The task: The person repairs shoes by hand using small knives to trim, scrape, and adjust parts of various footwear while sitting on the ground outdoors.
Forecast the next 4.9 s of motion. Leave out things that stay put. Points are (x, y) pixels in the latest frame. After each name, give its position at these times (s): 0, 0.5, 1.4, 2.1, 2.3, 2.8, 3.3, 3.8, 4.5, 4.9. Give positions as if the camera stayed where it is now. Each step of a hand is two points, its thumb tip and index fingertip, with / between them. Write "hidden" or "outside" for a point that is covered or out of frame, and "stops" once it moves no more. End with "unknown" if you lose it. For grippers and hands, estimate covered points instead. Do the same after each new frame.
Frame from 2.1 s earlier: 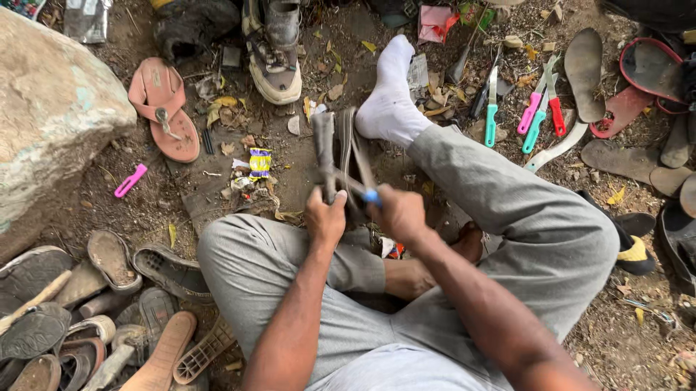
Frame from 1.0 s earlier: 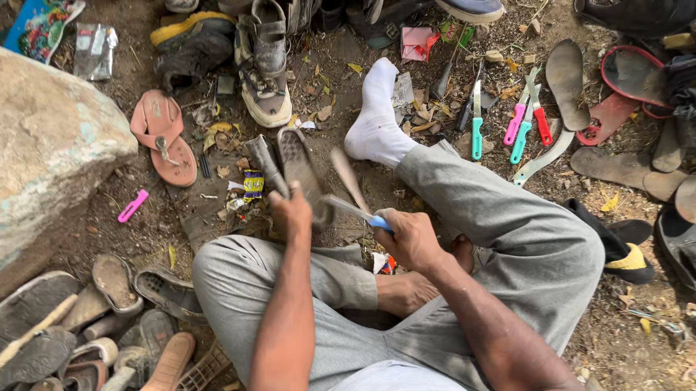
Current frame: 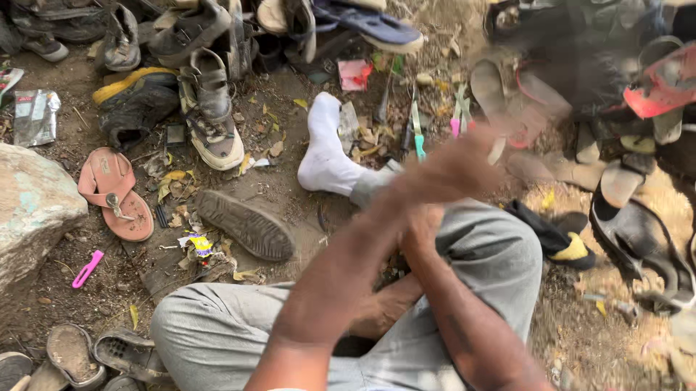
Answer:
blue-handled knife: (332, 229) (379, 183) (302, 214) (314, 209) (335, 202) (332, 201) (328, 212) (324, 222) (307, 221) (299, 221)
dark brown shoe sole: (245, 225) (225, 229) hidden (192, 83) stops
worn white and grey sneaker: (214, 133) (214, 133) (186, 126) (203, 195) (219, 195) (244, 188) (260, 204) (280, 192) stops
left hand: (417, 118)/(399, 104) (265, 216)/(208, 224) (208, 139)/(181, 141) (257, 233)/(271, 223) (285, 228)/(286, 227) (199, 191)/(200, 183) (238, 226)/(229, 231) (273, 205)/(274, 219) (274, 220)/(278, 223) (278, 217)/(280, 231)
right hand: (407, 186)/(402, 193) (366, 197)/(362, 199) (301, 229)/(304, 235) (311, 227)/(312, 233) (329, 214)/(329, 217) (332, 218)/(332, 221) (326, 229)/(325, 233) (336, 238)/(331, 224) (294, 220)/(297, 219) (315, 235)/(310, 221)

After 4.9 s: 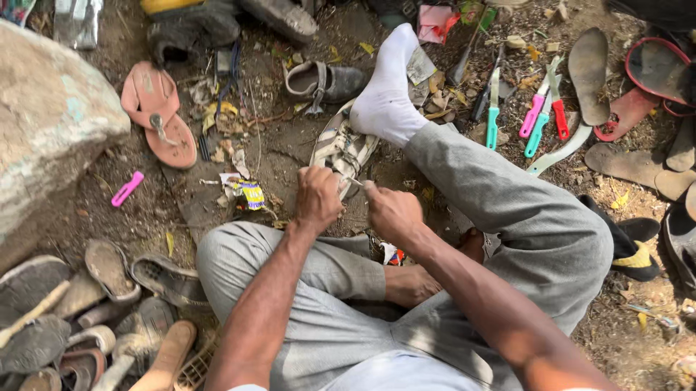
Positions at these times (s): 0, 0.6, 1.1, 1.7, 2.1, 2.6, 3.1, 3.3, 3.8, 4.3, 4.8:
blue-handled knife: (359, 185) (349, 186) (363, 203) (364, 228) (354, 244) (392, 250) (427, 234) (411, 215) (387, 166) (375, 184) (388, 200)
worn white and grey sneaker: (340, 152) (345, 155) (353, 154) (360, 153) (370, 163) (374, 161) (336, 166) (325, 154) (324, 138) (326, 130) (324, 149)
left hand: (336, 176)/(336, 191) (341, 181)/(340, 184) (348, 179)/(349, 184) (352, 180)/(361, 179) (339, 171)/(349, 166) (362, 198)/(363, 201) (393, 180)/(389, 180) (381, 152)/(374, 156) (373, 131)/(373, 134) (345, 122)/(347, 118) (354, 170)/(349, 165)
right hand: (374, 203)/(370, 187) (366, 197)/(361, 194) (363, 209)/(363, 212) (363, 241)/(363, 238) (353, 258)/(353, 260) (393, 261)/(387, 264) (428, 249)/(421, 247) (415, 228)/(407, 226) (384, 168)/(385, 165) (375, 199)/(376, 191) (390, 211)/(389, 206)

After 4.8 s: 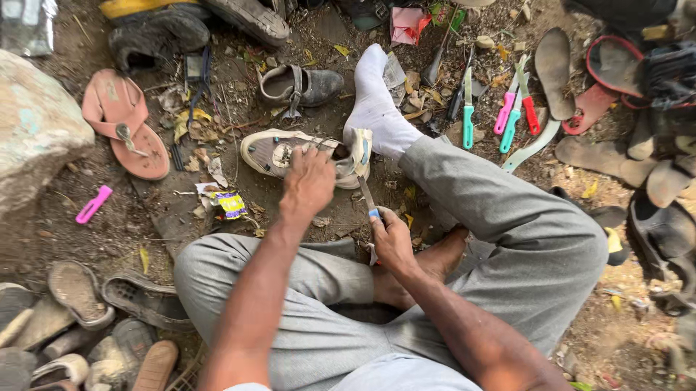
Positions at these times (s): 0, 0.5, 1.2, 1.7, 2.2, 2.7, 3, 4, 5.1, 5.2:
blue-handled knife: (370, 203) (359, 185) (343, 212) (346, 201) (337, 210) (351, 212) (369, 208) (475, 52) (448, 86) (532, 58)
worn white and grey sneaker: (301, 155) (308, 174) (307, 171) (312, 176) (312, 173) (314, 175) (317, 175) (310, 179) (325, 172) (322, 170)
left hand: (333, 174)/(327, 169) (351, 161)/(338, 178) (317, 157)/(318, 153) (314, 154)/(320, 159) (296, 157)/(300, 153) (292, 156)/(299, 154) (339, 190)/(331, 191) (324, 199)/(334, 198) (339, 196)/(342, 175) (335, 197)/(329, 182)
right hand: (372, 214)/(371, 209) (359, 189)/(357, 184) (344, 209)/(347, 200) (349, 211)/(350, 205) (336, 222)/(339, 218) (349, 229)/(351, 219) (367, 217)/(369, 208) (470, 87)/(460, 81) (455, 92)/(459, 93) (527, 75)/(532, 75)

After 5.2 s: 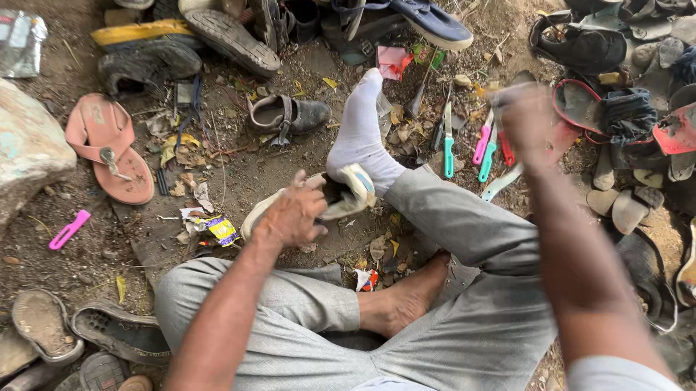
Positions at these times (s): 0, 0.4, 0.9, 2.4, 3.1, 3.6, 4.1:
blue-handled knife: (500, 98) (459, 195) (359, 209) (382, 236) (363, 213) (364, 237) (354, 217)
worn white and grey sneaker: (308, 203) (313, 190) (317, 194) (328, 173) (323, 177) (327, 180) (319, 178)
left hand: (321, 229)/(314, 214) (333, 186)/(330, 192) (334, 179)/(334, 180) (353, 205)/(328, 209) (335, 193)/(332, 213) (330, 196)/(332, 204) (322, 196)/(329, 209)
right hand: (498, 113)/(502, 112) (459, 194)/(454, 191) (366, 220)/(367, 225) (385, 251)/(378, 251) (371, 221)/(367, 204) (368, 248)/(359, 226) (364, 226)/(356, 217)

